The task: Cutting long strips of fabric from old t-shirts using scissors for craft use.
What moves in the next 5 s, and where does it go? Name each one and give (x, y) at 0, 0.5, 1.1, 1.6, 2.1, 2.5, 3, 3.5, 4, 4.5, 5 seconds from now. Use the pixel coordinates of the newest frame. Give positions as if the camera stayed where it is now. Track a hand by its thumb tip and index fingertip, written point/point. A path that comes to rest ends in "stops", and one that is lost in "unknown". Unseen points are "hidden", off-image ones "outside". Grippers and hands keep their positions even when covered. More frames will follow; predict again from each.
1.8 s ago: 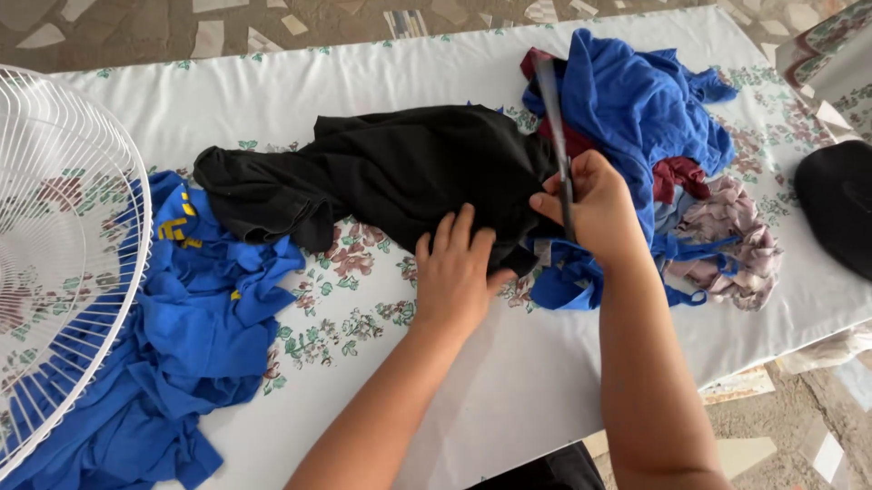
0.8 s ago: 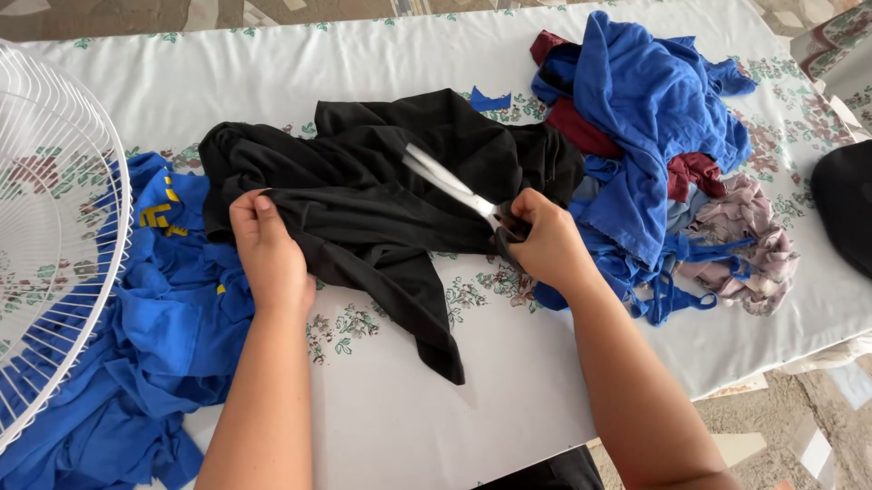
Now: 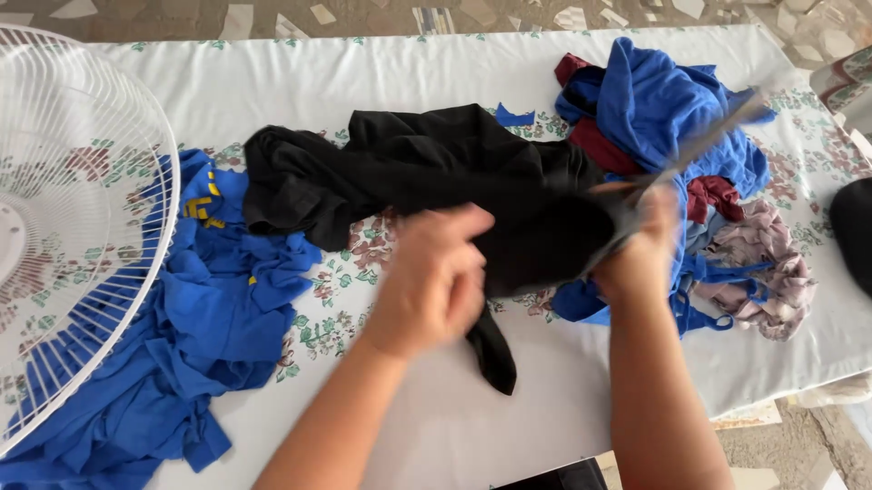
black t-shirt: (443, 191) (511, 188) (526, 79) (514, 140) (472, 181) (483, 200) (490, 172) (476, 170) (489, 173) (492, 161) (490, 163)
black-handled scissors: (668, 173) (542, 173) (764, 18) (616, 144) (583, 169) (546, 176) (590, 165) (551, 175) (516, 184) (557, 154) (555, 167)
left hand: (467, 272)/(476, 252) (333, 226)/(314, 220) (277, 144)/(308, 130) (406, 234)/(381, 232) (344, 335)/(334, 295) (413, 226)/(418, 216) (416, 138)/(396, 103) (374, 320)/(352, 311) (423, 317)/(407, 271) (408, 302)/(378, 287) (363, 272)/(356, 275)
right hand: (624, 205)/(625, 195) (525, 216)/(569, 202) (737, 31)/(768, 6) (577, 188)/(612, 170) (594, 210)/(621, 193) (557, 212)/(591, 196) (604, 202)/(634, 191) (561, 223)/(586, 201) (531, 213)/(563, 193) (552, 192)/(588, 184) (564, 206)/(590, 192)

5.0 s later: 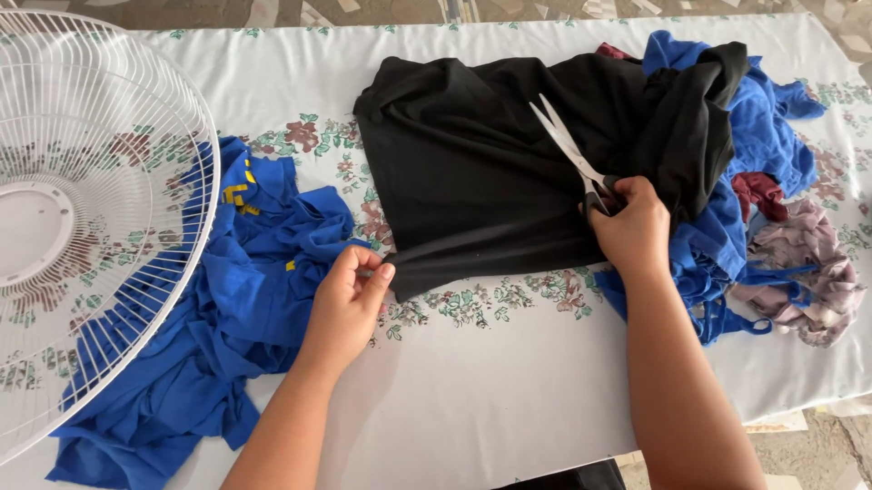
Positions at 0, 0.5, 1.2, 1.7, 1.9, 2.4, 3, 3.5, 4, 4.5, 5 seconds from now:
black t-shirt: (518, 163) (498, 154) (496, 154) (488, 124) (502, 136) (575, 76) (542, 142) (535, 145) (544, 140) (543, 149) (537, 147)
black-handled scissors: (583, 167) (599, 170) (629, 116) (543, 190) (506, 213) (808, 87) (440, 230) (433, 249) (490, 366) (479, 353) (472, 333)
left hand: (391, 271)/(383, 274) (262, 220)/(264, 218) (342, 198)/(334, 151) (290, 100)/(256, 65) (291, 124)/(271, 101) (361, 44)/(338, 35) (440, 264)/(453, 253) (434, 218)/(420, 214) (428, 198)/(437, 179) (413, 209)/(416, 177) (433, 235)/(429, 190)
right hand: (591, 207)/(618, 193) (615, 223)/(625, 199) (617, 154)/(635, 157) (540, 228)/(565, 214) (517, 240)/(538, 219) (753, 96)/(772, 60) (463, 271)/(484, 241) (450, 287)/(474, 260) (517, 386)/(481, 424) (502, 375)/(466, 415) (482, 350)/(459, 386)

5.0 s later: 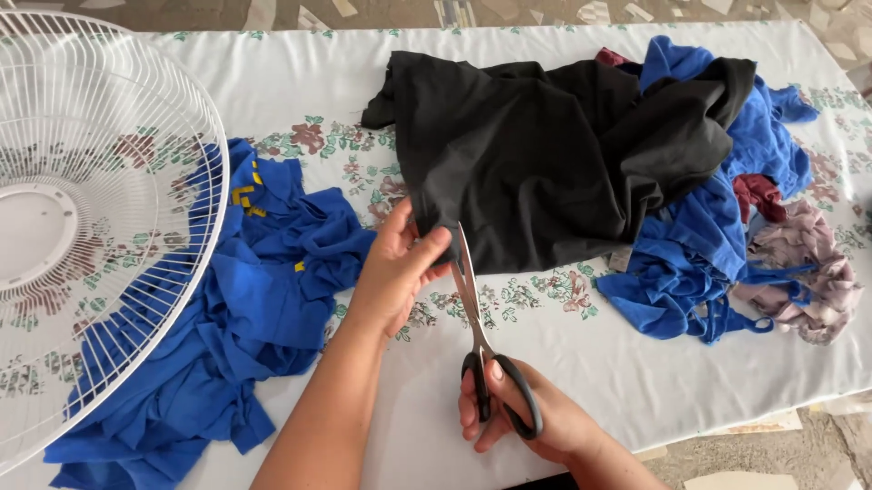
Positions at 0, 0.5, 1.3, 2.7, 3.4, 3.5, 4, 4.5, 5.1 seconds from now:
black-handled scissors: (480, 340) (483, 359) (454, 239) (600, 209) (542, 385) (538, 376) (528, 366) (517, 361) (516, 359)
left hand: (440, 242)/(434, 195) (423, 237)/(421, 214) (449, 230)/(462, 246) (455, 255)/(450, 215) (463, 254)/(451, 189) (470, 263)/(451, 188) (474, 266)/(451, 187) (475, 272)/(449, 185) (474, 276)/(450, 187)
right hand: (491, 358)/(467, 393) (502, 379)/(480, 423) (452, 280)/(477, 265) (557, 258)/(580, 235) (574, 431)/(538, 436) (574, 422)/(536, 437) (540, 400)/(514, 412) (525, 401)/(509, 413) (522, 402)/(510, 416)

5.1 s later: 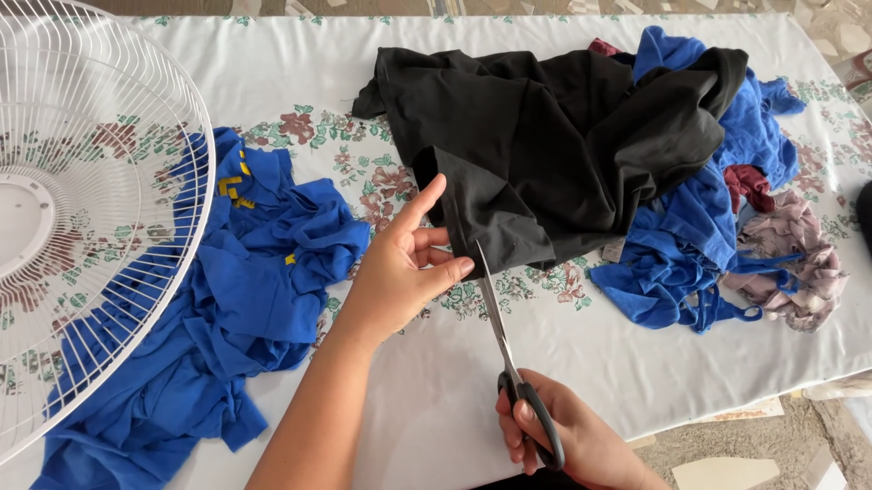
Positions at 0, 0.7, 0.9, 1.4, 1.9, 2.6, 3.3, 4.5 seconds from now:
black-handled scissors: (507, 357) (506, 355) (509, 349) (506, 351) (505, 350) (542, 393) (564, 196) (533, 369)
left hand: (466, 273)/(442, 182) (471, 266)/(476, 223) (479, 278)/(482, 219) (470, 286)/(477, 214) (472, 286)/(473, 210) (447, 259)/(440, 199) (487, 267)/(486, 224) (440, 236)/(473, 237)
right hand: (512, 400)/(500, 413) (514, 391)/(495, 407) (516, 383)/(496, 400) (516, 388)/(497, 406) (506, 384)/(496, 405) (581, 431)/(537, 437) (509, 249)/(529, 241) (560, 422)/(525, 419)

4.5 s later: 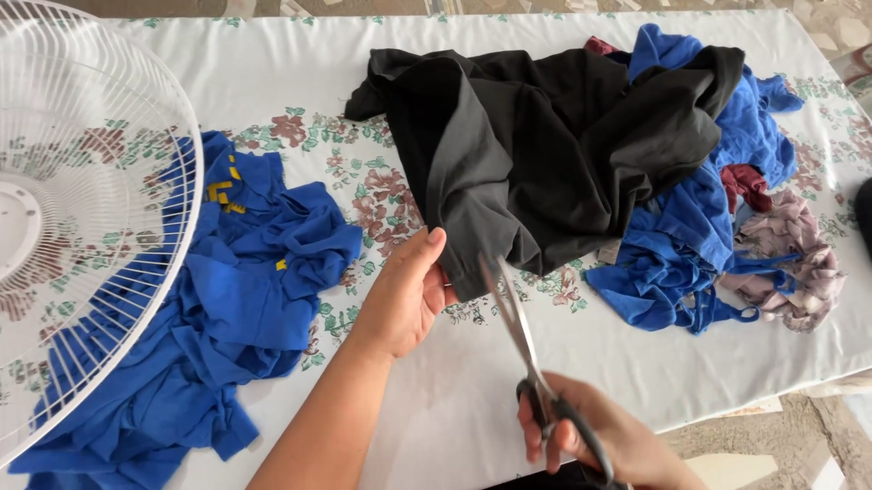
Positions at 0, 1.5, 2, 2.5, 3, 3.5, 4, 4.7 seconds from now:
black-handled scissors: (531, 370) (506, 347) (516, 335) (515, 334) (518, 329) (522, 322) (510, 345) (511, 341)
left hand: (438, 236)/(472, 237) (476, 256)/(485, 211) (483, 276)/(483, 209) (489, 290)/(481, 204) (497, 304)/(488, 204) (504, 312)/(497, 209) (469, 254)/(469, 208) (469, 258)/(463, 200)
right hand: (560, 424)/(523, 420) (513, 388)/(495, 394) (526, 379)/(503, 386) (522, 375)/(506, 391) (531, 365)/(508, 391) (526, 354)/(516, 383) (507, 380)/(514, 408) (527, 374)/(504, 397)

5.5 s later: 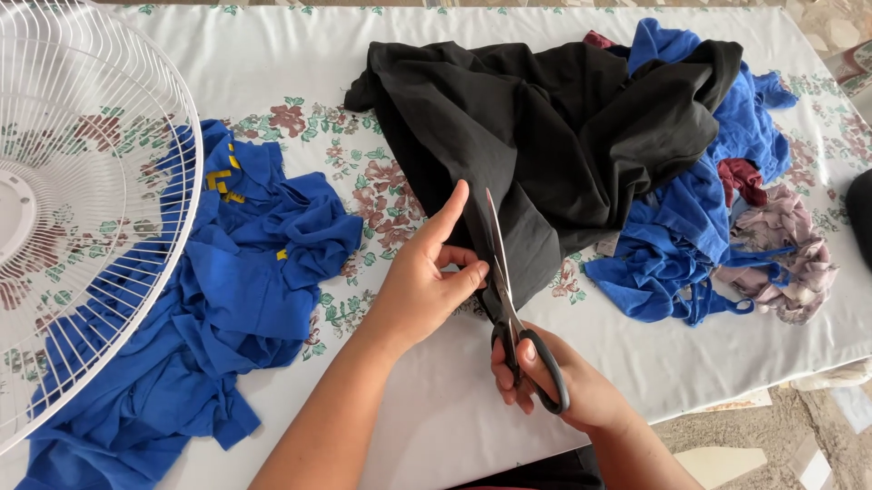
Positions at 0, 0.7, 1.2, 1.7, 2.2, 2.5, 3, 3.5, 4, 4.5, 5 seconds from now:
black-handled scissors: (507, 306) (510, 307) (512, 293) (511, 283) (503, 335) (503, 334) (499, 319) (487, 291) (484, 301) (488, 274) (485, 270)
left hand: (481, 278)/(469, 186) (485, 281)/(470, 188) (489, 292)/(477, 192) (494, 295)/(484, 197) (462, 240)/(465, 206) (460, 249)/(459, 197) (446, 247)/(432, 177) (455, 257)/(430, 174) (456, 261)/(428, 171) (461, 267)/(427, 170) (464, 270)/(427, 170)
right hand: (524, 340)/(497, 361) (534, 333)/(500, 365) (537, 319)/(502, 353) (520, 306)/(505, 343) (509, 361)/(506, 389) (512, 367)/(508, 393) (522, 340)/(499, 371) (509, 321)/(487, 351) (493, 328)/(495, 363) (513, 297)/(491, 335) (504, 289)/(488, 329)

